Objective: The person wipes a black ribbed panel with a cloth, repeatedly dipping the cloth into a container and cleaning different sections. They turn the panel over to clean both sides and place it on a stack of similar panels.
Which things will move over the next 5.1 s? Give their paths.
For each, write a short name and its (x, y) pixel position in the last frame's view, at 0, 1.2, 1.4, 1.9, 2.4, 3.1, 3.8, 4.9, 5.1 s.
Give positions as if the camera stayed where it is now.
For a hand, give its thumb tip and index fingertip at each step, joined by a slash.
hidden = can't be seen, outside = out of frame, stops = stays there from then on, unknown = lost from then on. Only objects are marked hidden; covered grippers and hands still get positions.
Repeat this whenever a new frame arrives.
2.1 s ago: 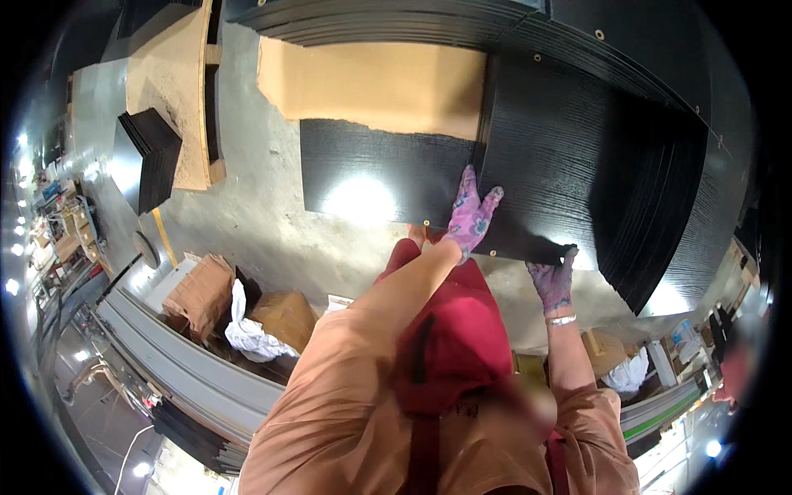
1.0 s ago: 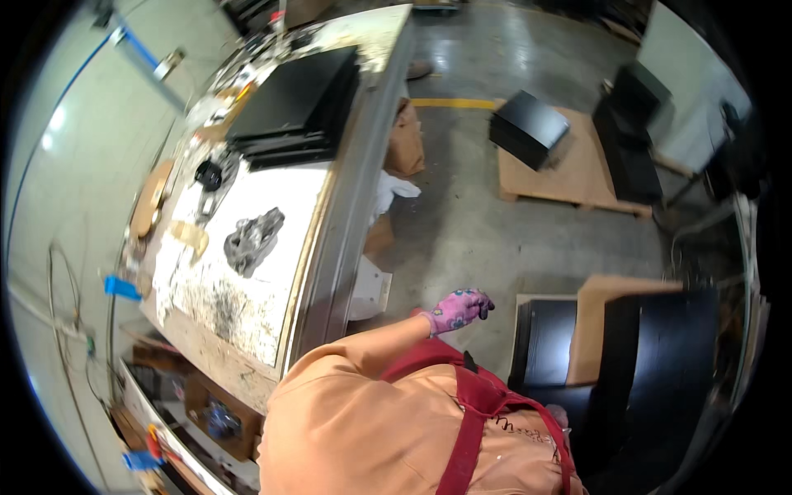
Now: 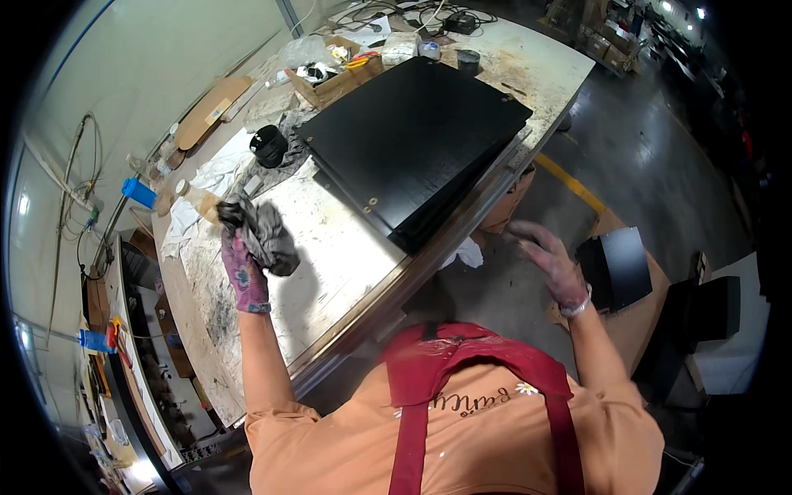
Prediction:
bunch of black panels: (412, 139) (409, 127) (408, 133) (411, 150) (394, 174) (391, 185) (423, 192) (225, 259) (228, 249)
crumpled grey rag: (262, 235) hidden hidden hidden (498, 99) stops
left hand: (243, 234)/(244, 219) (357, 159)/(342, 168) (357, 162)/(353, 161) (347, 186)/(347, 183) (307, 210)/(320, 211) (276, 233)/(286, 230) (318, 183)/(326, 184) (127, 355)/(125, 337) (153, 371)/(141, 362)
right hand: (522, 251)/(514, 225) (494, 72)/(490, 74) (501, 59)/(489, 64) (496, 93)/(487, 97) (504, 92)/(481, 96) (543, 128)/(518, 130) (510, 123)/(505, 138) (294, 182)/(302, 164) (288, 203)/(290, 167)

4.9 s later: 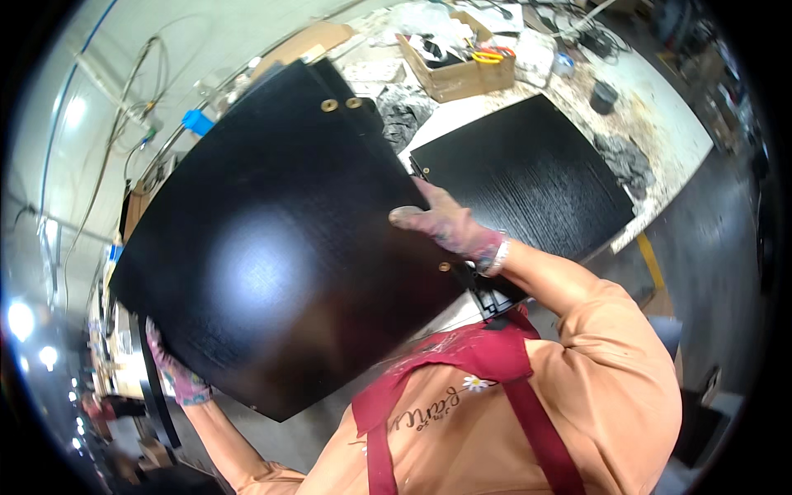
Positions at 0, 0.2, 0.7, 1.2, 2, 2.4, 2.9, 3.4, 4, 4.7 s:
bunch of black panels: (285, 241) (289, 220) (313, 255) (300, 293) (315, 297) (311, 291) (307, 290) (307, 286) (322, 332) (348, 321)
small white sanding block: (337, 156) (337, 156) (337, 156) (337, 156) (337, 156) (337, 156) (337, 156) (337, 156) (337, 156) (274, 153)
left hand: (153, 324)/(153, 301) (178, 326)/(166, 312) (197, 345)/(195, 324) (187, 348)/(184, 322) (180, 375)/(176, 334) (175, 363)/(174, 330) (209, 357)/(200, 336) (210, 376)/(193, 316) (211, 342)/(205, 327) (208, 334)/(201, 327)
right hand: (397, 215)/(409, 177) (379, 227)/(392, 172) (423, 281)/(423, 195) (502, 251)/(486, 193) (436, 284)/(434, 225) (413, 286)/(419, 216) (460, 237)/(467, 195) (514, 217)/(512, 183) (531, 225)/(520, 203) (348, 160)/(340, 151)

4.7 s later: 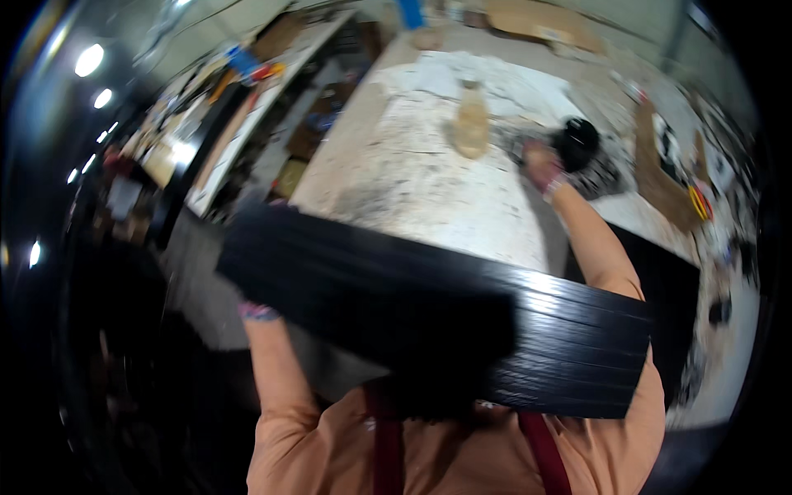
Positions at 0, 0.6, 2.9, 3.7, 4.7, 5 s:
bunch of black panels: (433, 316) (379, 284) (300, 267) (311, 271) (463, 239) (433, 228)
small white sanding block: (498, 118) (410, 11) (190, 202) hidden (658, 262) (667, 248)
left hand: (281, 226)/(276, 211) (257, 291)/(275, 196) (300, 281)/(290, 183) (309, 274)/(295, 181) (266, 234)/(297, 210) (250, 216)/(270, 192)
right hand: (522, 159)/(520, 144) (468, 18)/outside (210, 190)/(192, 168) (202, 189)/(191, 175) (714, 268)/(713, 252) (676, 250)/(667, 228)

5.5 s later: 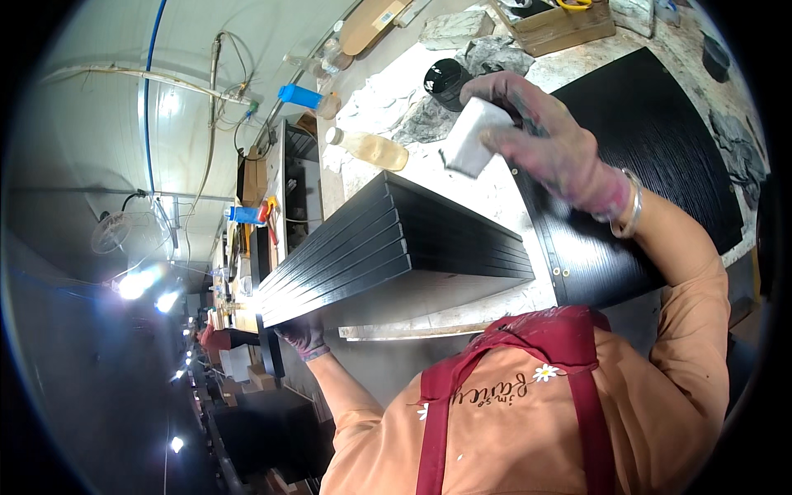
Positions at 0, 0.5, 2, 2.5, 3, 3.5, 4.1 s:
small white sanding block: (474, 137) (450, 233) (440, 151) (423, 155) (429, 167) (439, 198) (440, 216)
left hand: (285, 307)/(281, 287) (274, 314)/(276, 291) (270, 325)/(279, 295) (276, 322)/(278, 298) (277, 320)/(280, 297) stops
right hand: (487, 144)/(469, 101) (443, 256)/(412, 189) (419, 201)/(379, 151) (412, 196)/(391, 122) (412, 216)/(388, 142) (417, 245)/(401, 192) (420, 259)/(390, 215)

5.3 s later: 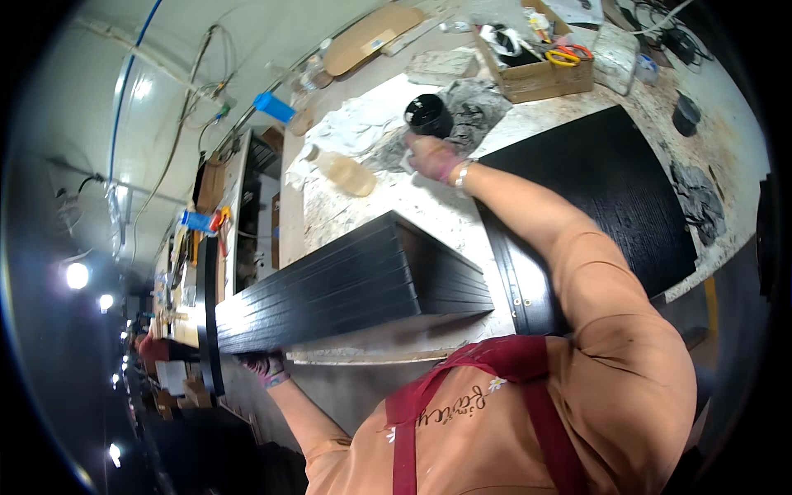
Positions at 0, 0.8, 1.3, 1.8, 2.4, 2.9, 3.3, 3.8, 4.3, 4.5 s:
bunch of black panels: (359, 291) (364, 288) (318, 314) (354, 289) (332, 297) (301, 341) stops
crumpled grey rag: (699, 202) (686, 183) (579, 221) (458, 336) (307, 221) (342, 253) (317, 255) (288, 244) (308, 253) (305, 256)
small white sanding block: (410, 160) (399, 183) stops
bottle of yellowish liquid: (344, 172) (344, 172) (344, 172) (344, 172) (344, 172) (344, 172) (347, 175) (325, 195) (302, 220) (302, 217)
left hand: (227, 337)/(236, 313) (237, 332)/(236, 312) (241, 349)/(248, 317) (261, 351)/(265, 311) (275, 345)/(269, 317) (279, 222)/(279, 203) (350, 159)/(333, 140) (344, 201)/(328, 174) (340, 215)/(346, 205) (343, 209)/(350, 202)
right hand: (413, 157)/(409, 144) (697, 179)/(705, 169) (668, 122)/(650, 89) (542, 199)/(536, 167) (447, 166)/(438, 138) (409, 243)/(398, 232) (386, 217)/(390, 219) (387, 191)/(385, 190) (400, 201)/(392, 204) (396, 195)/(387, 199)

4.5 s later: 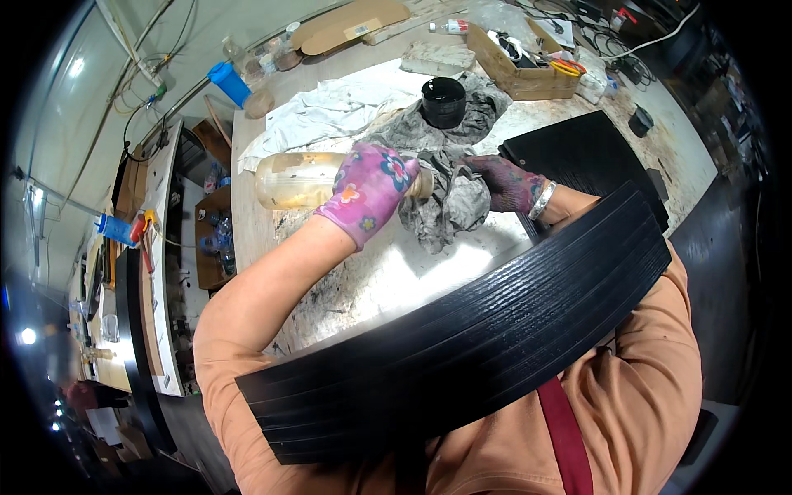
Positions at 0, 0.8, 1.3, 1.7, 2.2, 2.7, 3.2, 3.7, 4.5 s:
bunch of black panels: (470, 340) (470, 340) (470, 340) (435, 314) (437, 296) (385, 323) (380, 318) (382, 325) (385, 319)
crumpled grey rag: (448, 200) (452, 208) (442, 185) (432, 172) (643, 81) (418, 286) (395, 314) (303, 334) (520, 275)
bottle of yellowish liquid: (328, 181) (343, 186) (343, 157) (330, 165) stops
left hand: (391, 172)/(399, 165) (400, 189)/(406, 163) (353, 144)/(324, 127) (228, 323)/(251, 296) (332, 395)/(277, 331) (325, 387)/(269, 317) (329, 376)/(264, 298) (325, 378)/(260, 288) (315, 367)/(256, 291)
right hand: (459, 160)/(442, 166) (464, 162)/(447, 172) (467, 150)/(451, 154) (459, 132)/(438, 139) (698, 79)/(656, 36) (504, 313)/(425, 307) (456, 345)/(371, 328) (354, 337)/(302, 323) (503, 291)/(458, 267)

